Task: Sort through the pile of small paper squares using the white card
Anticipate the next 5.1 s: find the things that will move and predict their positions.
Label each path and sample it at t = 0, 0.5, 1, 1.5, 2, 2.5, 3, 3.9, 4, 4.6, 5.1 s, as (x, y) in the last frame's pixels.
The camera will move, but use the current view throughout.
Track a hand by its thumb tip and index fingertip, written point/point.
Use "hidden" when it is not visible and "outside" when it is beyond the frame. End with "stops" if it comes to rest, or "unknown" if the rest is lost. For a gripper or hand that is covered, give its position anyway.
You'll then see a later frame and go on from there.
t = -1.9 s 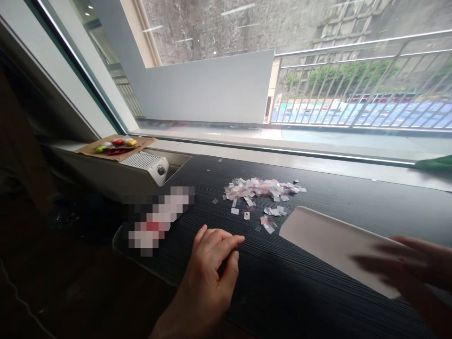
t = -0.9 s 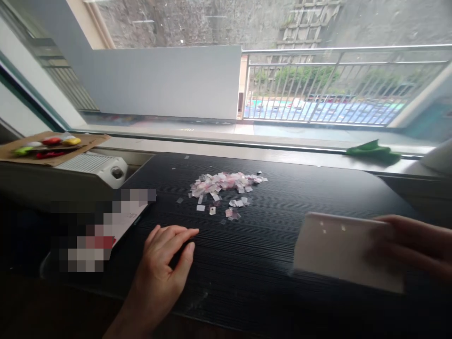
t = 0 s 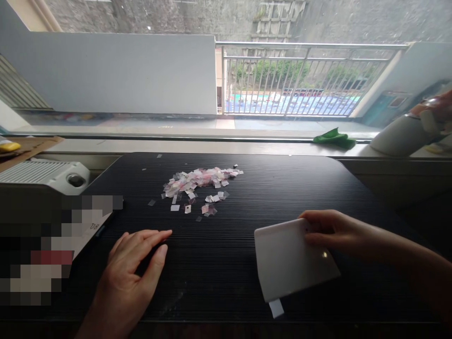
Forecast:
white card: (294, 258) (309, 271) (321, 271) (301, 241) (271, 213) (261, 216) (246, 209) (242, 230) (237, 235) (225, 251) (217, 276)
white paper square: (276, 308) (291, 324) (292, 329) hidden hidden hidden hidden hidden hidden hidden hidden
right hand: (301, 242)/(304, 242) (317, 246)/(311, 249) (329, 248)/(322, 252) (317, 228)/(309, 227) (287, 210)/(283, 204) (276, 215)/(267, 211) (255, 212)/(250, 209) (255, 226)/(253, 225) (250, 229)/(250, 232) (237, 243)/(242, 252) (229, 263)/(233, 272)

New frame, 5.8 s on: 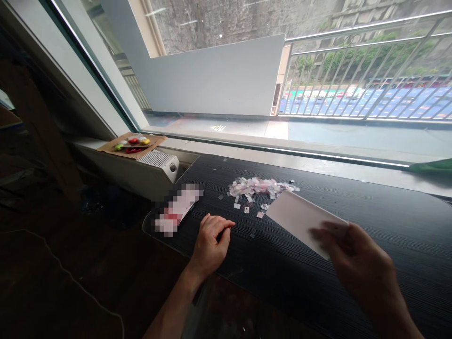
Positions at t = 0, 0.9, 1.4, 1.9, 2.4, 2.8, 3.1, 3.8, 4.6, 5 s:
white card: (306, 222) (278, 255) (277, 281) (309, 249) (295, 219) (301, 232) (298, 235) (307, 239) (303, 249) (299, 249)
pinkish paper square: (261, 215) (261, 215) (261, 215) (261, 215) (261, 215) (257, 228) (257, 228) (256, 234) (246, 246) (246, 245)
left hand: (227, 227)/(235, 227) (227, 227)/(235, 228) (226, 227)/(235, 228) (226, 227)/(235, 228) (227, 228)/(235, 228) (227, 228)/(236, 228) (241, 236)/(255, 228) (253, 232)/(253, 232) (239, 246)/(245, 248) (237, 250)/(248, 247)
right hand: (316, 229)/(318, 226) (291, 251)/(297, 263) (293, 275)/(291, 285) (327, 264)/(320, 253) (311, 235)/(306, 228) (318, 243)/(316, 236) (312, 242)/(309, 237) (318, 245)/(318, 244) (317, 256)/(316, 255) (311, 260)/(311, 254)

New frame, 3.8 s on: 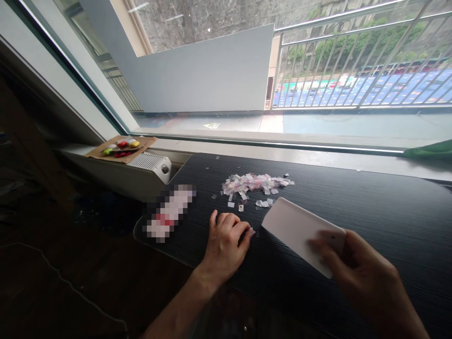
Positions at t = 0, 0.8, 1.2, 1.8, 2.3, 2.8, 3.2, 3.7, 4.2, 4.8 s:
white card: (302, 234) (299, 244) (295, 245) (315, 257) (325, 263) (309, 257) (311, 233) (331, 213) (332, 262) (355, 298)
pinkish paper square: (252, 232) (243, 245) (242, 244) (265, 244) (273, 244) (265, 251) (274, 244) (299, 269) (303, 287) (318, 317)
tiny white paper square: hidden (253, 238) (253, 238) (253, 238) (253, 238) (253, 238) (253, 238) (253, 238) (322, 300) (320, 313)
left hand: (248, 231)/(249, 231) (234, 246)/(240, 248) (232, 251)/(243, 247) (232, 249)/(241, 247) (228, 237)/(235, 232) stops
right hand: (314, 241)/(315, 238) (314, 251)/(313, 250) (308, 256)/(307, 250) (330, 271)/(328, 258) (340, 273)/(339, 262) (331, 269)/(326, 258) (328, 241)/(329, 241) (347, 215)/(348, 216) (345, 260)/(365, 268) (372, 294)/(372, 297)

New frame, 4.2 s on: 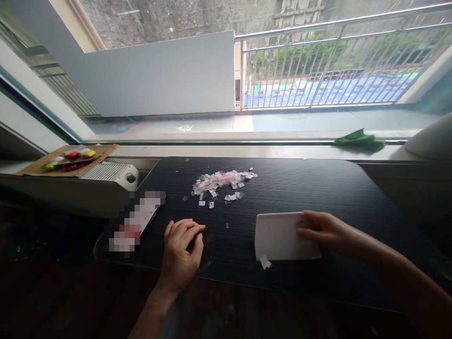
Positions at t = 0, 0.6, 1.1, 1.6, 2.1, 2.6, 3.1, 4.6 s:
white card: (287, 236) (301, 260) (311, 257) (316, 270) (312, 262) (317, 286) (266, 204) (253, 221)
pinkish paper square: (265, 262) (276, 283) hidden hidden hidden hidden hidden hidden
tiny white paper square: (268, 265) (274, 278) (277, 286) (276, 287) (278, 288) hidden hidden hidden
right hand: (294, 232)/(308, 235) (310, 252)/(313, 256) (326, 252)/(334, 259) (327, 262)/(334, 270) (327, 256)/(333, 263) (332, 272)/(334, 278) (275, 211)/(277, 209) (263, 223)/(266, 228)

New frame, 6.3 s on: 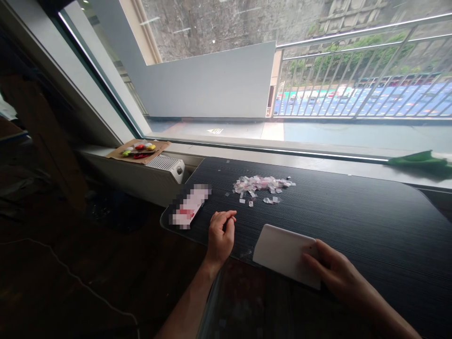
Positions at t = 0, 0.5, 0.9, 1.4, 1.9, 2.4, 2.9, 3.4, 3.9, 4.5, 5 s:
white card: (287, 254) (285, 254) (281, 247) (275, 251) (282, 248) (286, 250) (275, 255) (279, 251) (273, 253) (296, 242) (302, 230)
left hand: (229, 218)/(238, 215) (229, 218)/(238, 215) (230, 218)/(238, 215) (230, 218)/(238, 215) (231, 218)/(238, 215) (231, 218)/(238, 215) (231, 218)/(238, 215) (231, 218)/(238, 215) (230, 219)/(238, 215) (236, 264)/(244, 259) (244, 283)/(249, 291)
right hand: (301, 255)/(304, 263) (300, 255)/(303, 261) (296, 248)/(300, 254) (290, 249)/(297, 257) (299, 249)/(304, 257) (302, 252)/(305, 259) (291, 253)/(298, 262) (293, 253)/(298, 260) (291, 256)/(295, 263) (313, 246)/(313, 251) (317, 236)/(317, 239)

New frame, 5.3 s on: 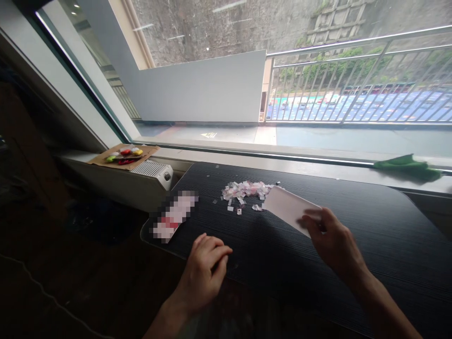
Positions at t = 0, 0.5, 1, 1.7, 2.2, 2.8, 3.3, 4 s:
white card: (292, 209) (288, 215) (308, 229) (304, 230) (314, 233) (300, 238) (322, 273) (292, 225)
white paper square: hidden (260, 219) (271, 229) (271, 229) (281, 242) (277, 261) (301, 303) hidden
left hand: (222, 254)/(232, 253) (217, 231)/(224, 229) stops
right hand: (303, 219)/(304, 217) (304, 219)/(301, 217) (319, 236)/(318, 232) (324, 239)/(322, 237) (326, 234)/(332, 238) (308, 236)/(318, 239) (331, 266)/(334, 270) (306, 234)/(307, 237)

